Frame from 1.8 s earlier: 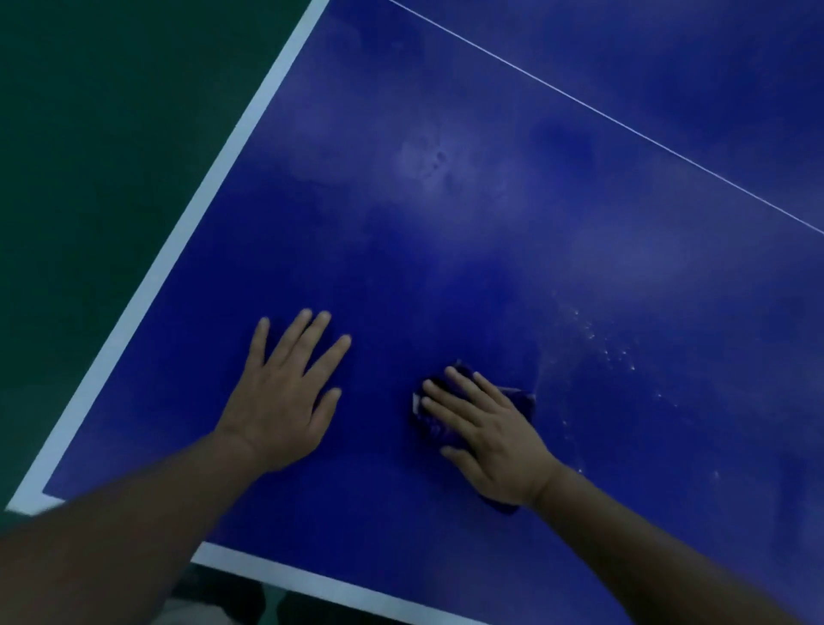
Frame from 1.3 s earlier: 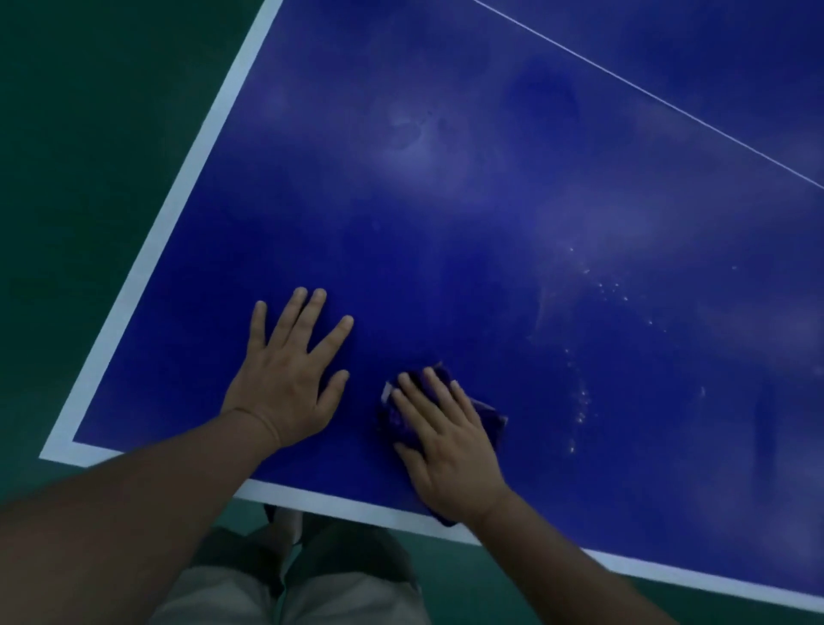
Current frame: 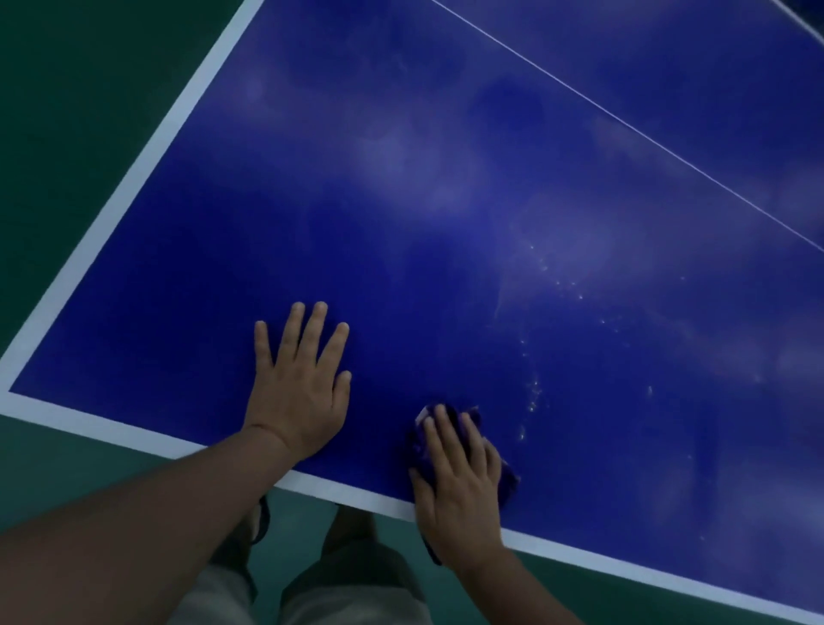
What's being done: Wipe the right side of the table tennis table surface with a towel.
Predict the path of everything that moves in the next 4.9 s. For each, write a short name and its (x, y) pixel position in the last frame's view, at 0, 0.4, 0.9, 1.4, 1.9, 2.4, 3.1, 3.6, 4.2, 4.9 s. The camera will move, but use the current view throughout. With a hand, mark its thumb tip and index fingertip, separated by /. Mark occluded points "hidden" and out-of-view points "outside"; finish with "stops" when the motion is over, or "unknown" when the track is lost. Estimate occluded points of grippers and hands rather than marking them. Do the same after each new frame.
purple towel: (460, 466) (472, 333) (473, 290) (469, 284) (483, 283) (496, 279) (528, 202) (536, 171) (539, 112) (598, 155)
left hand: (346, 372)/(335, 326) (389, 339)/(377, 303) (395, 342)/(378, 305) (392, 345)/(377, 310) (406, 333)/(397, 296) (446, 225)/(443, 189) (486, 151)/(479, 121) (492, 152)/(488, 121) (498, 154)/(492, 119) (499, 156)/(492, 120)
right hand: (412, 469)/(429, 415) (438, 337)/(439, 296) (439, 292)/(441, 254) (432, 278)/(438, 243) (446, 275)/(455, 244) (463, 277)/(473, 241) (500, 194)/(503, 169) (507, 156)/(514, 136) (514, 94)/(527, 76) (582, 130)/(600, 120)

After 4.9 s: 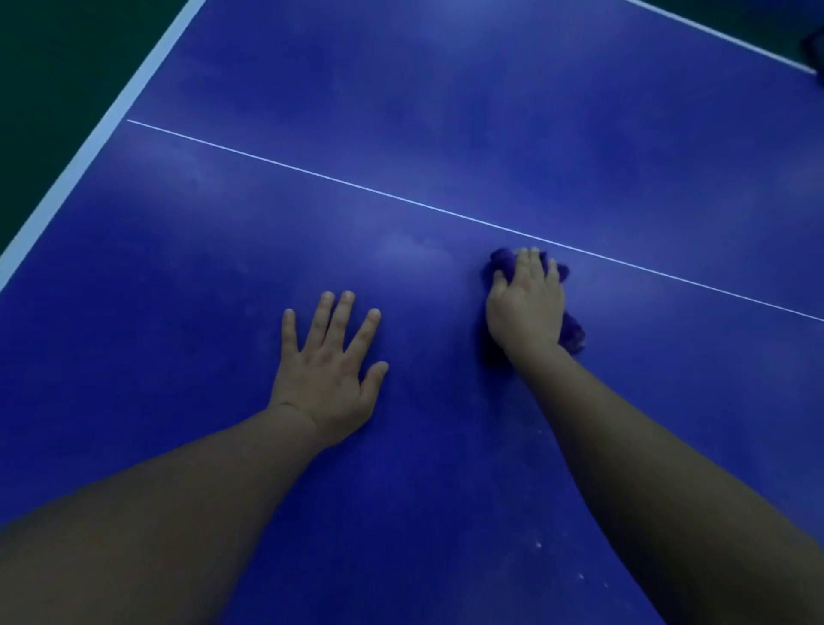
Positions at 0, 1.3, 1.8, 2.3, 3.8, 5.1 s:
purple towel: (532, 299) (547, 273) (550, 251) (551, 286) (569, 457) outside
left hand: (380, 358)/(369, 302) (440, 366)/(419, 316) (441, 366)/(421, 314) (442, 369)/(420, 316) (414, 477)/(400, 411) outside/(391, 556)
right hand: (502, 275)/(526, 253) (511, 260)/(511, 234) (517, 238)/(512, 218) (519, 272)/(506, 247) (533, 462)/(507, 417) outside/(445, 596)

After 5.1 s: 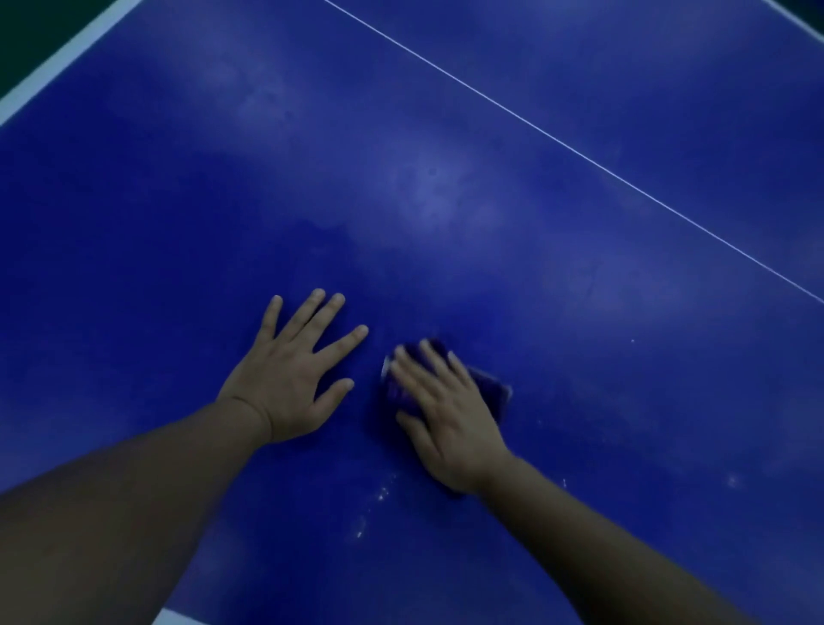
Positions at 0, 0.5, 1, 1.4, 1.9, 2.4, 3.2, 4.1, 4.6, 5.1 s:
purple towel: (442, 402) (412, 448) (385, 478) (398, 496) (379, 558) (474, 570) (504, 514) (564, 406) (587, 358) (604, 300)
left hand: (350, 377)/(359, 323) (296, 453)/(304, 391) (294, 456)/(309, 391) (269, 510)/(296, 441) (253, 522)/(283, 457) (273, 536)/(287, 452) (427, 440)/(417, 389) (476, 378)/(478, 332) (522, 274)/(525, 238) (535, 256)/(533, 222)
right hand: (399, 408)/(394, 358) (364, 450)/(363, 396) (334, 469)/(346, 410) (353, 471)/(371, 416) (327, 527)/(363, 466) (428, 535)/(457, 486) (459, 533)/(447, 473) (522, 398)/(531, 353) (552, 341)/(563, 308) (574, 279)/(583, 257)

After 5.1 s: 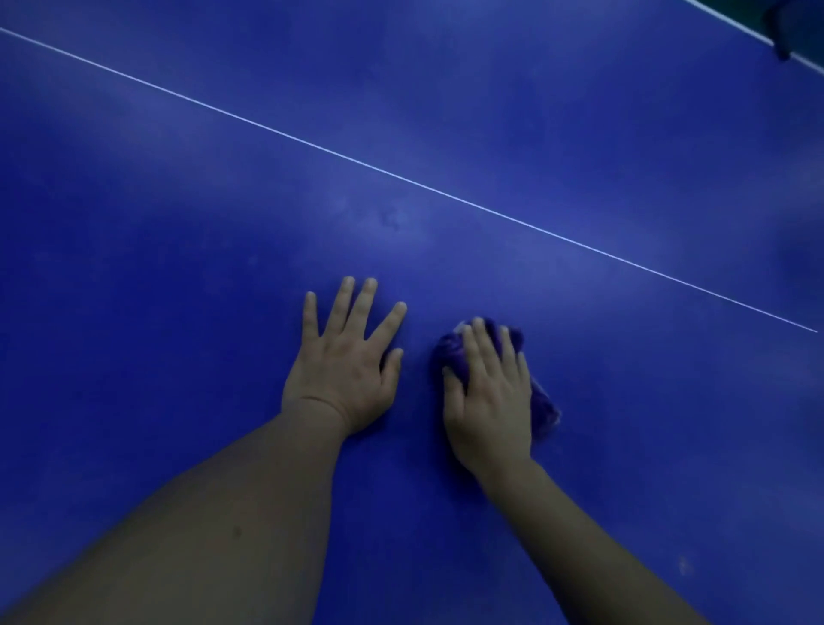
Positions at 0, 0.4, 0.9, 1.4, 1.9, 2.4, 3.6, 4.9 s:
purple towel: (493, 383) (519, 293) (507, 259) (510, 247) (534, 265) (587, 277) (543, 328) outside
left hand: (399, 346)/(397, 296) (398, 346)/(394, 296) (396, 345)/(393, 297) (396, 347)/(392, 298) (407, 352)/(397, 298) (411, 353)/(399, 298) (434, 424)/(405, 366) outside/(389, 553)
right hand: (451, 366)/(465, 326) (487, 264)/(508, 243) (477, 227)/(500, 209) (481, 213)/(497, 201) (507, 230)/(526, 219) (571, 241)/(581, 233) (503, 323)/(492, 289) outside/(464, 600)

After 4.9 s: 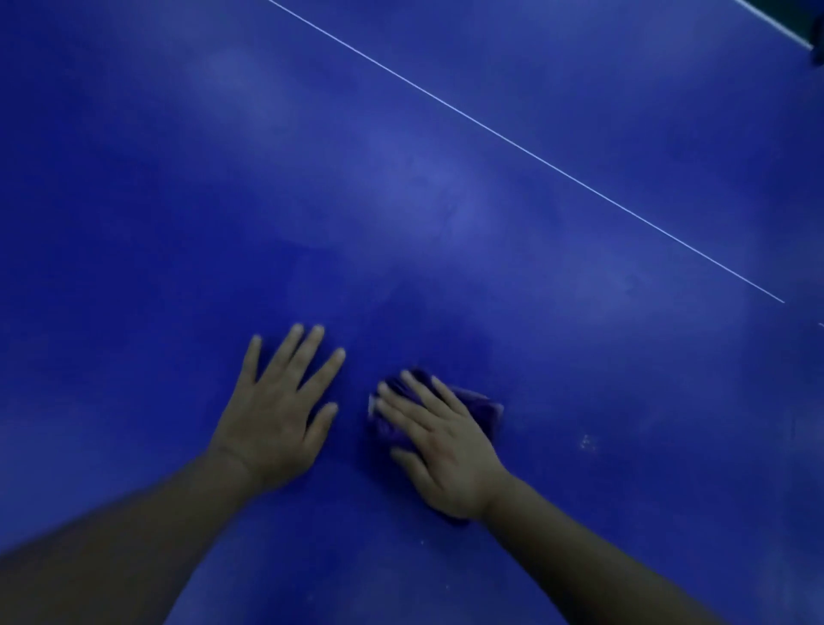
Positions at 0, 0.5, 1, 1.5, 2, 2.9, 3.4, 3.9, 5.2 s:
purple towel: (434, 428) (415, 445) (376, 531) (339, 593) outside (475, 610) (485, 561) (468, 553) (545, 413)
left hand: (328, 404)/(330, 353) (318, 438)/(321, 378) (289, 483)/(306, 416) (258, 553)/(274, 472) (247, 557)/(270, 475) (328, 588)/(331, 510) (363, 564)/(355, 494) (365, 569)/(356, 497) (420, 385)/(419, 336)
right hand: (395, 440)/(381, 394) (373, 454)/(366, 403) (328, 539)/(327, 477) (286, 588)/(299, 518) (250, 609)/(284, 539) (426, 601)/(433, 533) (435, 550)/(445, 489) (417, 552)/(421, 490) (510, 394)/(522, 360)

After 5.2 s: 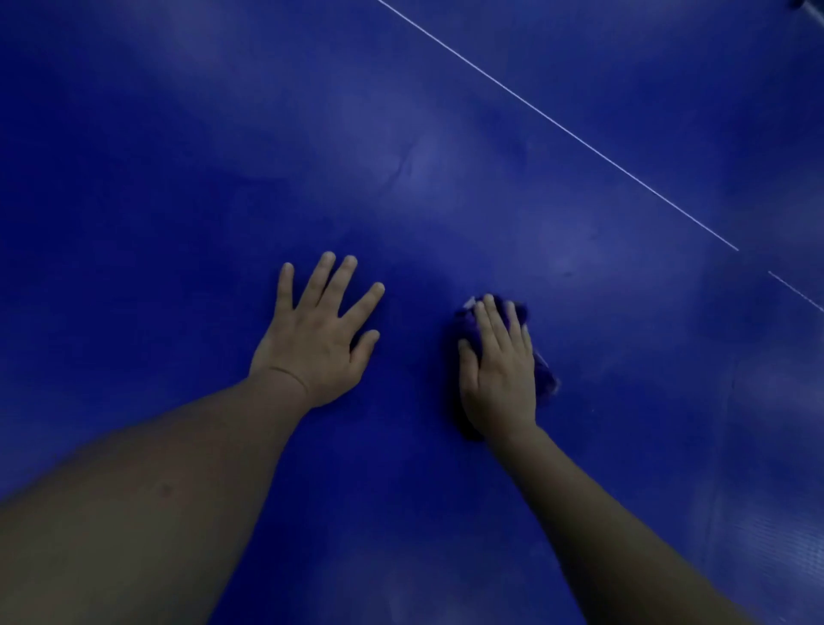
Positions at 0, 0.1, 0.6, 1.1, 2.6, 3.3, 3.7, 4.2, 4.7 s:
purple towel: (502, 358) (482, 376) (496, 327) (524, 331) (594, 221) (622, 205) (637, 243) (622, 278) (592, 327)
left hand: (373, 330)/(373, 280) (373, 330)/(372, 281) (373, 332)/(375, 277) (461, 250)/(462, 203) (473, 252)/(465, 211) (476, 257)/(466, 217) (478, 260)/(469, 219) (483, 267)/(473, 221) (473, 377)/(461, 325)
right hand: (467, 340)/(481, 306) (441, 365)/(455, 320) (456, 307)/(469, 273) (489, 317)/(497, 281) (573, 188)/(590, 176) (603, 173)/(618, 161) (614, 213)/(618, 197) (598, 258)/(596, 232) (561, 307)/(559, 276)

